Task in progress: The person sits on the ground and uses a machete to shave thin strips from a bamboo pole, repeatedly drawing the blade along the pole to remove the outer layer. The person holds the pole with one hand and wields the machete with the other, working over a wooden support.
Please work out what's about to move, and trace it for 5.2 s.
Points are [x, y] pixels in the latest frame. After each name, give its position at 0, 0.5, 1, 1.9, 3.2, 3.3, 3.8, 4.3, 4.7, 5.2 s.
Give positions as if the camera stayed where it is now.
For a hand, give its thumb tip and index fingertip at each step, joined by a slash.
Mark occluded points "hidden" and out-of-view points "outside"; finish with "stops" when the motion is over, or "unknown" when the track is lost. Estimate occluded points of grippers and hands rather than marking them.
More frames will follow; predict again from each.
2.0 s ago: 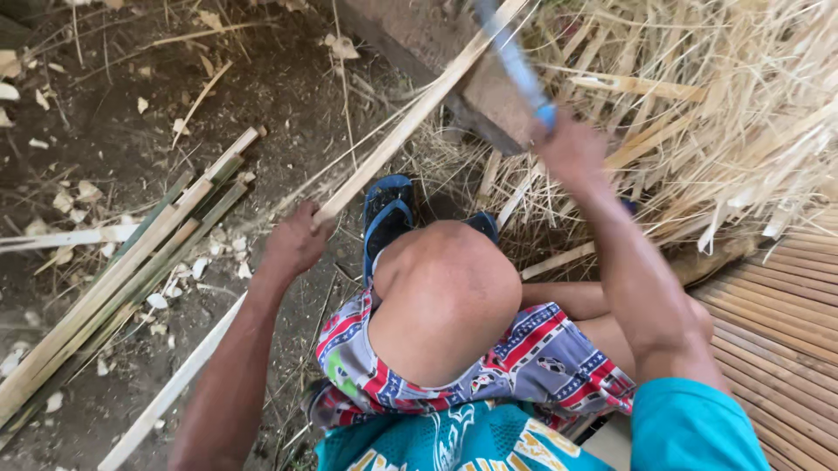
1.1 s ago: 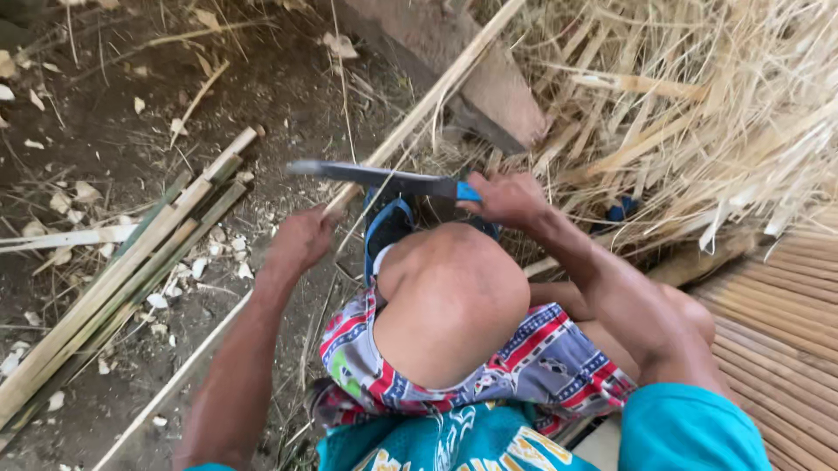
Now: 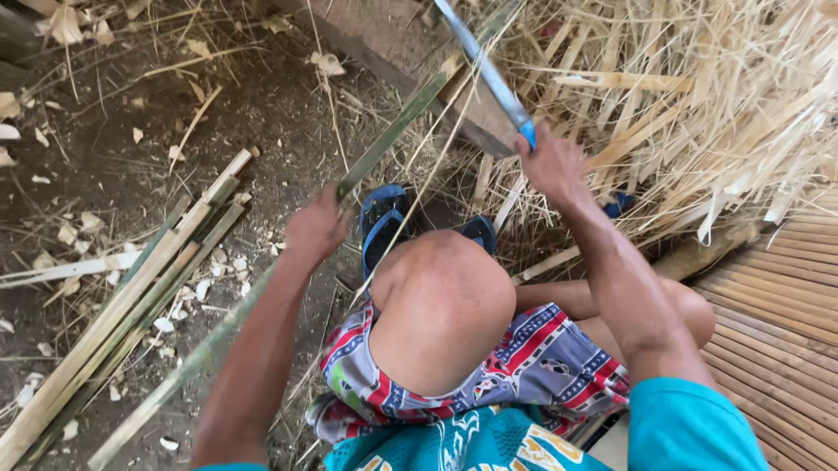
machete with blue handle: [484, 68] [403, 124] [371, 167] [437, 92] [411, 113] [387, 156] [465, 67] [494, 63] [489, 67] [514, 51]
long bamboo strip: [343, 191] [352, 191] [356, 183] [324, 223] [351, 193] [349, 193] [339, 185] [342, 191] [336, 191] [330, 207]
left hand: [350, 213]/[331, 186] [351, 209]/[354, 196] [356, 190]/[349, 191] [325, 231]/[319, 235] [353, 199]/[361, 201] [350, 201]/[356, 205] [396, 138]/[388, 127] [350, 200]/[339, 173] [389, 150]/[385, 149] [334, 218]/[328, 203]
right hand: [519, 140]/[539, 142] [471, 169]/[495, 166] [452, 192]/[471, 178] [506, 148]/[522, 147] [464, 182]/[481, 184] [460, 194]/[479, 189] [501, 139]/[522, 137] [533, 127]/[546, 141] [517, 131]/[532, 134] [526, 113]/[539, 123]

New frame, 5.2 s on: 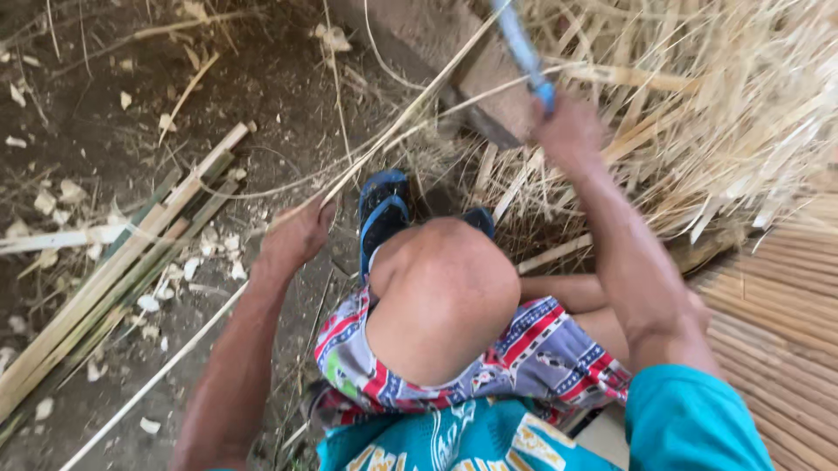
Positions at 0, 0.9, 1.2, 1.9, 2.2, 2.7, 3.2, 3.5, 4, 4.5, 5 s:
machete with blue handle: [519, 46] [453, 85] [452, 89] [404, 140] [527, 69] [405, 117] [491, 76] [404, 128] [392, 166] [616, 59] [452, 81]
long bamboo strip: [327, 196] [350, 197] [353, 194] [356, 187] [337, 201] [346, 184] [351, 191] [346, 187] [356, 183] [342, 215] [349, 182]
left hand: [331, 208]/[325, 192] [350, 201]/[344, 200] [351, 203]/[349, 204] [356, 190]/[349, 187] [330, 212]/[324, 197] [386, 154]/[374, 142] [391, 157]/[382, 127] [371, 165]/[387, 152] [356, 188]/[353, 199] [348, 225]/[336, 214] [353, 187]/[340, 185]
right hand: [528, 109]/[541, 120] [500, 164]/[517, 162] [491, 168]/[507, 166] [468, 199]/[487, 190] [547, 133]/[563, 149] [470, 180]/[488, 177] [514, 141]/[533, 145] [468, 187]/[490, 181] [458, 206]/[482, 188] [607, 104]/[603, 123] [487, 156]/[509, 158]

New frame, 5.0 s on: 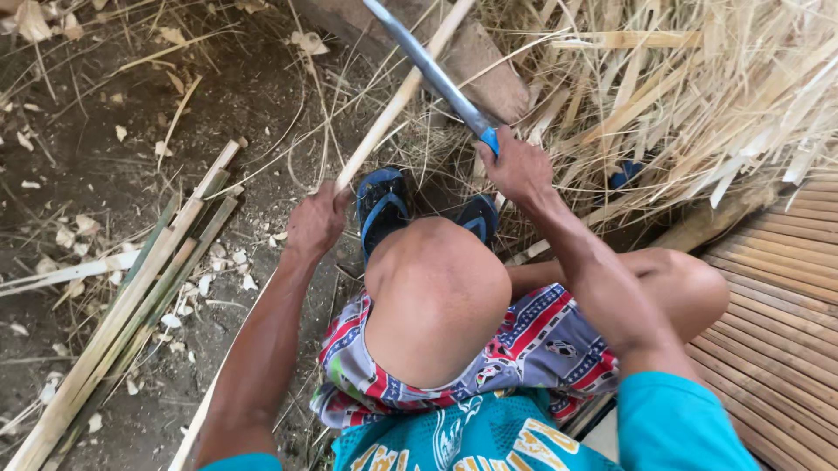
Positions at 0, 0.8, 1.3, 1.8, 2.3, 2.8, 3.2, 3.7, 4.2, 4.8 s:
machete with blue handle: [432, 71] [408, 90] [478, 53] [455, 61] [409, 94] [390, 119] [410, 109] [434, 81] [391, 156] [442, 65]
long bamboo strip: [340, 184] [349, 175] [344, 175] [340, 192] [342, 178] [336, 188] [327, 196] [339, 193] [334, 198] [336, 189]
left hand: [344, 190]/[332, 188] [350, 179]/[345, 183] [391, 130]/[382, 129] [337, 207]/[338, 189] [349, 175]/[347, 176] [339, 196]/[326, 194] [332, 207]/[315, 215] [344, 197]/[336, 201] [335, 207]/[331, 207] [334, 199]/[330, 197]
right hand: [476, 145]/[500, 144] [459, 174]/[481, 165] [512, 124]/[530, 127] [503, 134]/[519, 128] [469, 161]/[488, 157] [452, 178]/[474, 169] [478, 158]/[496, 140] [485, 153]/[505, 148] [474, 170]/[489, 167] [492, 143]/[508, 144]

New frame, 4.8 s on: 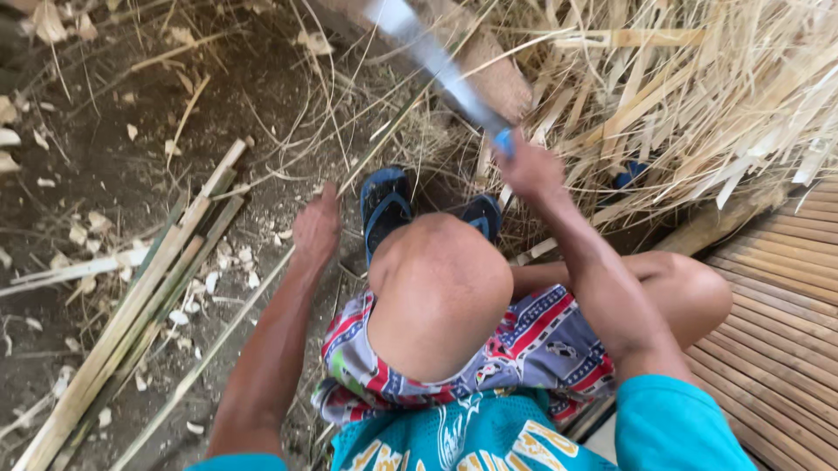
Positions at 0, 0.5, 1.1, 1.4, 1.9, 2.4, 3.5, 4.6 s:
machete with blue handle: [443, 71] [474, 60] [550, 40] [376, 148] [442, 69] [430, 102] [480, 62] [380, 164]
long bamboo strip: [338, 192] [341, 194] [334, 212] [354, 182] [334, 179] [341, 176] [340, 190] [334, 193]
left hand: [335, 203]/[332, 200] [345, 211]/[331, 191] [328, 227]/[324, 211] [352, 182]/[352, 191] [340, 189]/[325, 175] [343, 182]/[334, 184] [378, 146]/[371, 155] [340, 202]/[325, 209]
right hand: [492, 148]/[509, 148] [512, 135]/[532, 139] [556, 96]/[573, 108] [454, 185]/[477, 165] [487, 148]/[502, 148] [506, 146]/[518, 151] [509, 130]/[525, 134] [460, 190]/[481, 175]

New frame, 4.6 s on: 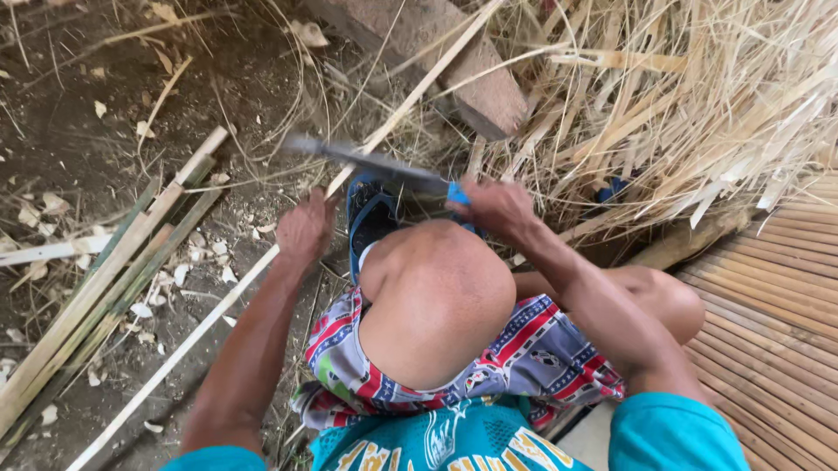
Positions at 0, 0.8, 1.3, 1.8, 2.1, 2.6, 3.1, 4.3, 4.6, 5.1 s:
machete with blue handle: [380, 165] [403, 133] [560, 58] [464, 70] [409, 117] [399, 133] [492, 74] [423, 98] [451, 89] [396, 138]
long bamboo strip: [330, 191] [342, 191] [349, 190] [346, 183] [353, 185] [350, 179] [314, 209] [349, 182] [341, 197] [336, 197]
left hand: [335, 201]/[320, 206] [341, 197]/[340, 202] [348, 194]/[347, 179] [333, 204]/[334, 193] [357, 196]/[354, 200] [356, 187]/[351, 185] [317, 224]/[315, 220] [399, 144]/[389, 151] [347, 202]/[337, 218] [342, 201]/[331, 203]
right hand: [458, 197]/[479, 183] [477, 194]/[479, 184] [568, 124]/[577, 132] [523, 143]/[538, 164] [471, 180]/[482, 174] [472, 172]/[492, 149] [531, 144]/[547, 147] [476, 171]/[500, 144] [506, 155]/[515, 167] [460, 188]/[475, 180]

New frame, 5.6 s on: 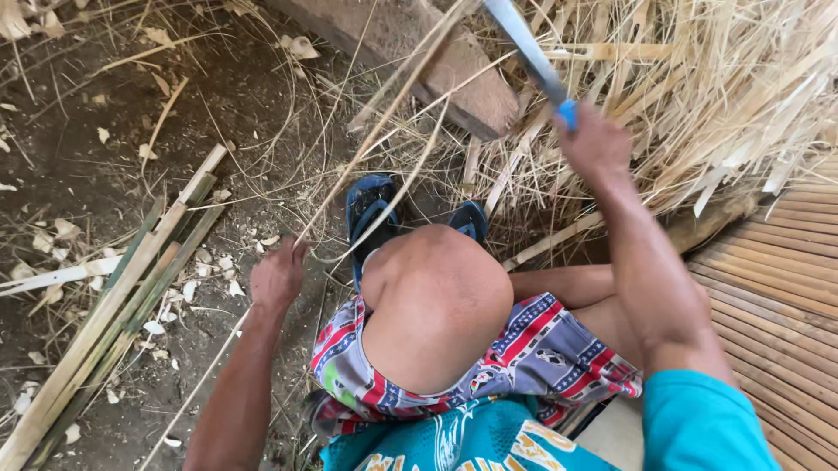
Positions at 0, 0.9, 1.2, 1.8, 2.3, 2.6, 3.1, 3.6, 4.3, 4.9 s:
machete with blue handle: [528, 50] [623, 51] [508, 74] [387, 179] [368, 190] [384, 158] [446, 87] [550, 54] [501, 59] [349, 148]
long bamboo strip: [308, 230] [310, 250] [334, 205] [331, 208] [333, 197] [323, 205] [304, 205] [321, 206] [277, 264] [171, 343]
left hand: [303, 244]/[299, 242] [311, 255]/[303, 258] [337, 218]/[326, 190] [323, 223]/[324, 211] [340, 200]/[332, 209] [324, 216]/[317, 218] [380, 142]/[364, 148] [327, 214]/[322, 214] [354, 194]/[340, 174] [252, 249]/[242, 247]
right hand: [545, 123]/[567, 128] [608, 95]/[610, 117] [519, 148]/[535, 152] [465, 184]/[480, 179] [446, 208]/[458, 199] [459, 182]/[479, 175] [489, 161]/[506, 157] [550, 116]/[559, 128] [519, 135]/[537, 134] [430, 168]/[442, 154]

